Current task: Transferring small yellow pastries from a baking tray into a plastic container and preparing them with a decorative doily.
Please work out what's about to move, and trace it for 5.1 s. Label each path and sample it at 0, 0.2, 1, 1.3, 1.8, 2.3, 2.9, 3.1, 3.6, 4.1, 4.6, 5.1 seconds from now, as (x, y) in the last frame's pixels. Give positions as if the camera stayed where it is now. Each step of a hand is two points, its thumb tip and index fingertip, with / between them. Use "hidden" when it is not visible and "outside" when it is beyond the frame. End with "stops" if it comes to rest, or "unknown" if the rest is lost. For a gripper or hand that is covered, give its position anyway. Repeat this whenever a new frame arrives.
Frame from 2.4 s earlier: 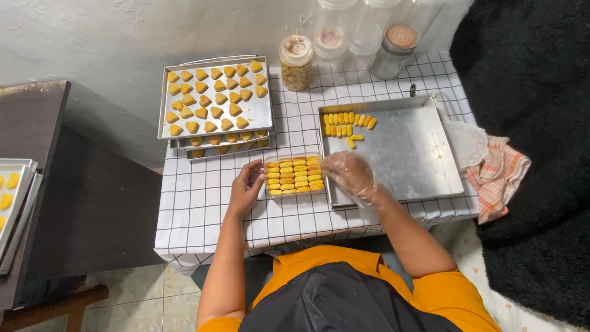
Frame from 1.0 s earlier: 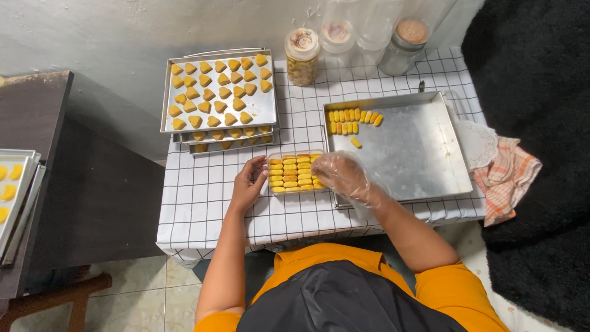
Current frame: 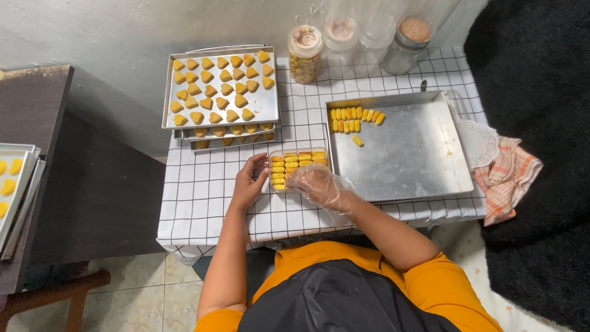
small oblong yellow pastry: (358, 141) (358, 141) (358, 141) (357, 143) (356, 147) (307, 170) (291, 183) (291, 184) (294, 185) (294, 185) (294, 185) hidden
small oblong yellow pastry: (380, 118) (380, 118) (380, 118) (380, 118) (380, 118) (380, 118) (380, 118) (380, 118) (380, 118) (377, 123) (376, 131) (370, 155)
small oblong yellow pastry: (375, 116) (375, 116) (375, 116) (375, 116) (375, 116) (375, 116) (375, 116) (375, 116) (375, 116) (373, 125) (371, 134) (369, 143)
right hand: (293, 184)/(293, 183) (294, 185)/(294, 180) (286, 187)/(285, 177) (324, 150)/(320, 145) (353, 153)/(352, 148) (308, 174)/(306, 172) (296, 185)/(298, 185) (291, 184)/(294, 180) (311, 167)/(302, 161) (371, 131)/(365, 118) (372, 140)/(370, 131) (370, 160)/(368, 154)

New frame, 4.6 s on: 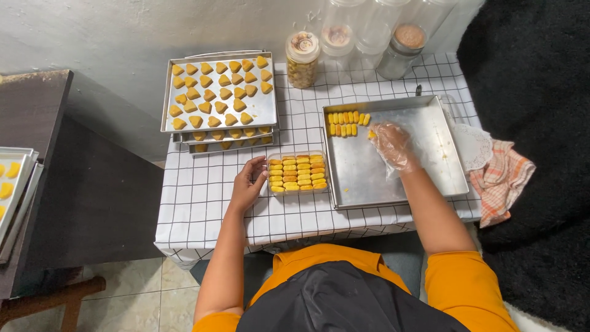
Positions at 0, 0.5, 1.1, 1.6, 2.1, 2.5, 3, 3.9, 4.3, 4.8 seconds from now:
small oblong yellow pastry: (372, 135) (366, 158) (315, 171) (316, 175) (317, 171) (317, 171) (317, 171) hidden hidden hidden
small oblong yellow pastry: (367, 138) (365, 146) (365, 148) (365, 148) (364, 151) (363, 153) (338, 156) (318, 165) stops
right hand: (368, 144)/(366, 135) (366, 163)/(364, 157) (311, 182)/(314, 178) (317, 181)/(324, 184) (347, 154)/(343, 146) (360, 162)/(359, 158) (340, 161)/(338, 153) (320, 168)/(322, 164) (364, 135)/(361, 118) (365, 129)/(366, 116)

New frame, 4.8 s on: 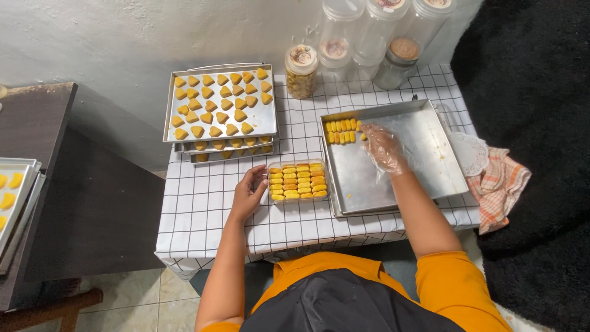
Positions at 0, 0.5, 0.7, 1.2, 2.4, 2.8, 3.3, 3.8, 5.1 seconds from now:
small oblong yellow pastry: (363, 137) (340, 153) (320, 170) (314, 171) (317, 171) (317, 171) hidden hidden hidden
small oblong yellow pastry: (359, 125) (359, 125) (359, 125) (359, 125) (360, 138) (349, 143) (314, 168) (316, 168) hidden
small oblong yellow pastry: (352, 136) (352, 136) (352, 136) (352, 136) (352, 136) (352, 136) (352, 136) (352, 136) (314, 162)
right hand: (364, 138)/(365, 126) (338, 158)/(339, 152) (321, 168)/(321, 162) (319, 176)/(318, 171) (359, 145)/(356, 134) (350, 149)/(348, 141) (316, 172)/(315, 167) (322, 163)/(320, 162) (313, 167)/(313, 164)

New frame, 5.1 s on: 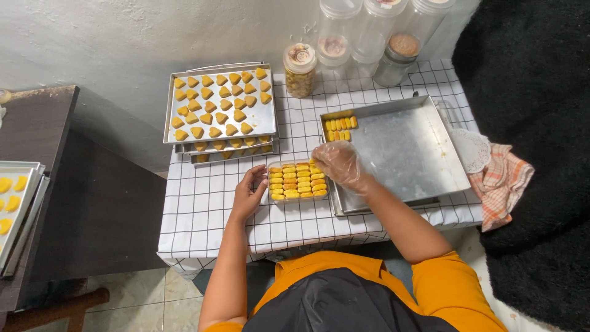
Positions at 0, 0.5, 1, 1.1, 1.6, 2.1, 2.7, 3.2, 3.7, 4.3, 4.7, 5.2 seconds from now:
small oblong yellow pastry: (354, 122) (354, 122) (354, 122) (354, 122) hidden hidden (363, 135) (277, 181) (273, 190) stops
right hand: (313, 166)/(312, 163) (315, 165)/(314, 163) (316, 162)/(315, 160) (318, 162)/(317, 159) (343, 132)/(337, 121) (351, 138)/(348, 129) (363, 138)/(364, 141) (279, 183)/(274, 180) (274, 192)/(269, 189) (325, 148)/(323, 140) (344, 154)/(344, 137) (352, 152)/(347, 151)

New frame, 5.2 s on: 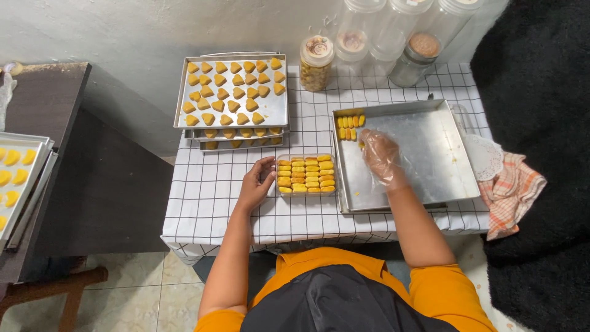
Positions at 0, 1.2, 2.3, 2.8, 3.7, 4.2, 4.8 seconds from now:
small oblong yellow pastry: (361, 144) (283, 176) (283, 175) (283, 175) hidden hidden hidden
small oblong yellow pastry: (353, 135) (353, 135) (352, 135) (314, 151) (281, 169) stops
right hand: (363, 151)/(358, 149) (284, 177)/(281, 175) (345, 132)/(345, 130) (315, 155)/(305, 144) (283, 172)/(271, 166) (303, 154)/(293, 146) (346, 153)/(343, 136)

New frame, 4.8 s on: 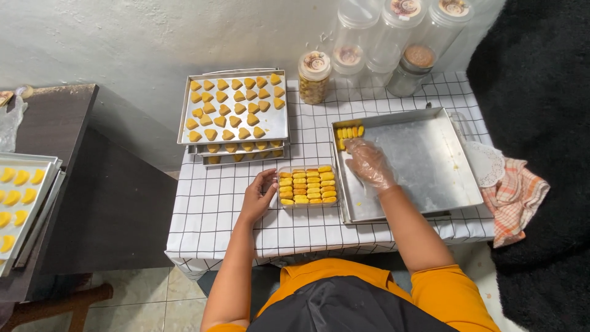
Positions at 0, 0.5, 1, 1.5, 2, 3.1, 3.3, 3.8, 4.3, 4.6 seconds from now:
small oblong yellow pastry: (349, 144) (350, 142) (293, 171) (284, 178) (285, 177) (285, 177) (285, 177) hidden hidden hidden
small oblong yellow pastry: (341, 145) (341, 145) (341, 145) (341, 145) hidden (349, 147) (349, 146) (292, 171) (284, 172) (287, 171)
right hand: (347, 163)/(343, 147) (353, 148)/(347, 143) (293, 173)/(288, 169) (286, 178)/(279, 176) (319, 155)/(308, 150) (345, 151)/(346, 149) (351, 150)/(347, 143) (298, 171)/(295, 168) (298, 165)/(295, 164) (302, 162)/(298, 161)

